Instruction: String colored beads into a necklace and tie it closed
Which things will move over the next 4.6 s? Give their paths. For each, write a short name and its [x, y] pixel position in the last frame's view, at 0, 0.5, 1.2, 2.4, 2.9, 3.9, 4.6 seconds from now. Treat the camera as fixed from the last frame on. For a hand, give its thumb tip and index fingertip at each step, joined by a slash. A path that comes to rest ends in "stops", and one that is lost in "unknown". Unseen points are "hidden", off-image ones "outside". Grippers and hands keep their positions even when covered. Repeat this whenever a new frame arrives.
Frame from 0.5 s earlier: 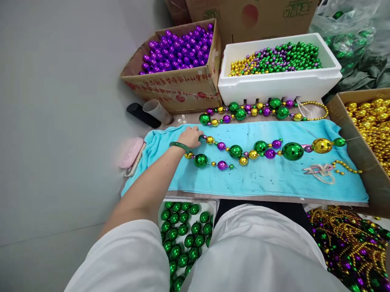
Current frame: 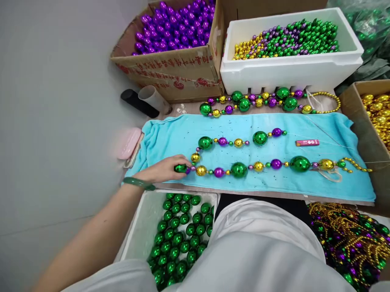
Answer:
large green, purple and gold bead necklace: [235, 162] [252, 142] [302, 142] outside stops
short strand of small gold beads: [355, 165] [355, 165] [355, 165] hidden outside outside outside
left hand: [187, 171]/[192, 166] [170, 142]/[174, 138] [284, 164]/[282, 164] [280, 137]/[276, 130] outside outside outside

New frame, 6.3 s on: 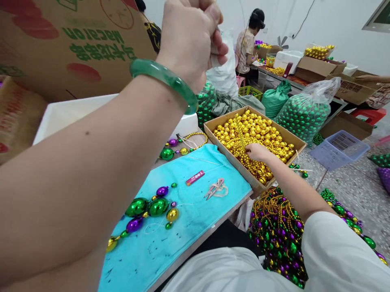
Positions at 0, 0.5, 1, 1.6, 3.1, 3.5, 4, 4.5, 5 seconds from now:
short strand of small gold beads: [240, 131] [258, 107] [240, 134] [238, 131] [225, 123] [227, 126] [233, 123] [236, 131] [239, 139]
tied bundle of small gold bead strands: [247, 156] [254, 143] [255, 150] [250, 151] [251, 153] [250, 154] [253, 158] [263, 136] [257, 148]
left hand: [221, 11]/[220, 13] outside [213, 52]/[211, 52] [208, 39]/[206, 39] [196, 64]/[195, 64] [190, 61]/[188, 59] [210, 35]/[211, 42] unknown
right hand: [247, 154]/[246, 155] [265, 129]/[263, 135] [263, 145]/[263, 148] [254, 154]/[252, 151] [256, 145]/[250, 143] [254, 152]/[249, 151] [246, 148]/[247, 149] [275, 117]/[274, 119] [264, 138]/[266, 135]

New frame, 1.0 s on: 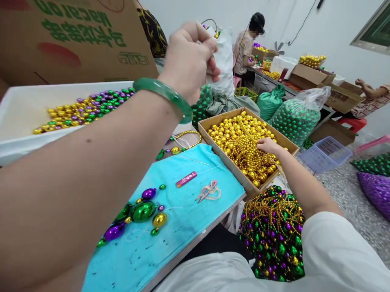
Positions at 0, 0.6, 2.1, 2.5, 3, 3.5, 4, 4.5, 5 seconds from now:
short strand of small gold beads: [239, 136] [238, 133] [224, 124] [225, 126] [232, 124] [235, 133] [237, 141] [233, 131] [231, 149]
tied bundle of small gold bead strands: [250, 152] [245, 153] [246, 155] [245, 156] [248, 160] [259, 139] [252, 150] [248, 155] [247, 153]
left hand: [216, 46]/[215, 46] [213, 31]/[211, 30] [196, 57]/[195, 57] [190, 53]/[188, 51] [214, 28]/[215, 35] unknown
right hand: [258, 148]/[258, 151] [249, 156]/[247, 153] [251, 147]/[245, 145] [249, 154]/[244, 152] [242, 149]/[243, 151] [272, 121]/[271, 122] [260, 140]/[262, 138] [257, 155]/[255, 149] [251, 154]/[249, 151]

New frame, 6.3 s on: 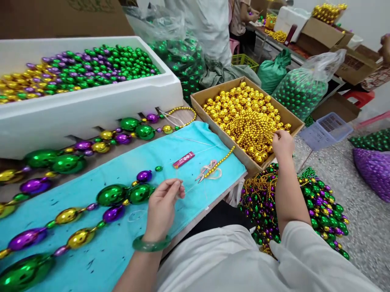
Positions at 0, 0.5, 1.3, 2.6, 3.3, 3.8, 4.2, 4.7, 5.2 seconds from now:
left hand: [181, 183]/[181, 182] [180, 178]/[180, 177] [242, 114]/[241, 117] [256, 121]/[255, 122] [257, 126]/[255, 126] [256, 128]/[255, 130] [255, 129]/[255, 131] [256, 130]/[254, 132] [255, 125]/[252, 129]
right hand: [275, 135]/[272, 134] [279, 118]/[279, 118] [265, 102]/[268, 105] [256, 114]/[257, 121] [261, 116]/[262, 115] [257, 126]/[259, 130] [257, 129]/[259, 132] [258, 121]/[257, 124] [258, 126]/[260, 124]

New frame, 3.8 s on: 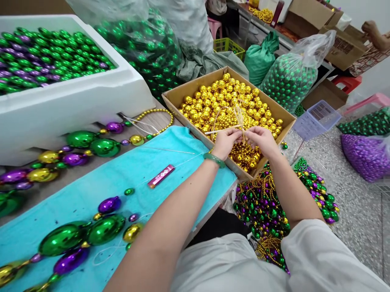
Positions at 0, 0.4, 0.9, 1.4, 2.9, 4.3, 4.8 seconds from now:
tied bundle of small gold bead strands: [241, 142] [237, 138] [239, 135] stops
right hand: [244, 131]/[247, 134] [245, 133]/[248, 137] [245, 125]/[245, 128] [246, 130]/[248, 127] [250, 125]/[251, 126] unknown

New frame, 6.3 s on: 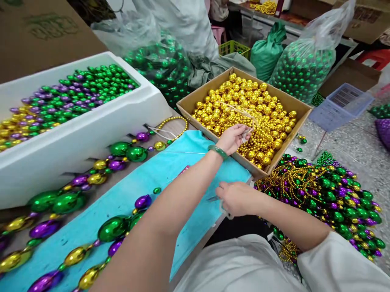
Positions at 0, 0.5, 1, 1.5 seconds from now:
small pink-handled scissors: [219, 200] [255, 154] [261, 149] [260, 137]
left hand: [245, 127]/[246, 129] [245, 126]/[242, 128] [247, 126]/[244, 129] [241, 124]/[238, 127]
right hand: [225, 201]/[222, 199] [256, 137]/[255, 146] [257, 133]/[255, 138] [257, 124]/[255, 127]

